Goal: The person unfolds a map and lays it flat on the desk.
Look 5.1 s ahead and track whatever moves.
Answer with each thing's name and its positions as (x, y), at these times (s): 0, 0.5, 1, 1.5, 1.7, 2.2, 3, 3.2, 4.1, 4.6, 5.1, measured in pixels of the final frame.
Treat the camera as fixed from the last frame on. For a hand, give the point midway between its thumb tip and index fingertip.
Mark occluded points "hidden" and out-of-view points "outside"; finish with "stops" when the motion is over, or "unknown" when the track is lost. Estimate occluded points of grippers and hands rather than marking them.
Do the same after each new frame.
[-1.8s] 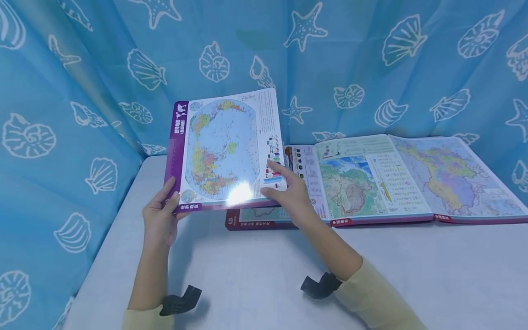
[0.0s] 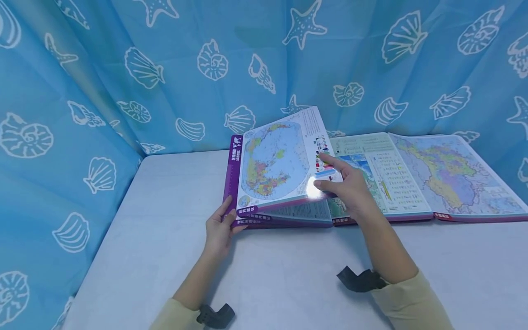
purple-edged folding world map: (280, 167) (281, 173) (286, 171) (296, 161) (301, 162) (311, 162) (328, 156) (337, 153) (364, 154) (371, 157) (374, 167)
right hand: (320, 168) (322, 172) (330, 165) (350, 156) (357, 155) (383, 145) (426, 139) (441, 139) (494, 148) (513, 163) (513, 181)

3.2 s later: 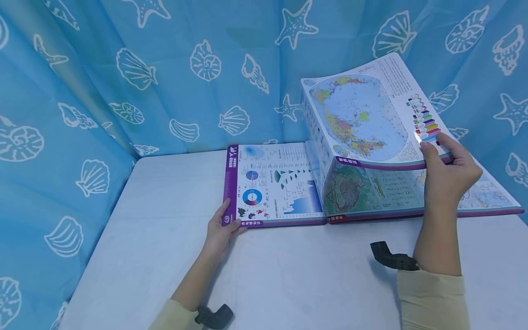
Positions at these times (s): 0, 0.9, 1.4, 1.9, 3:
purple-edged folding world map: (330, 151) (356, 152) (364, 155) (367, 165) (367, 175)
right hand: (430, 136) (481, 144) (500, 158) (500, 176) (491, 189)

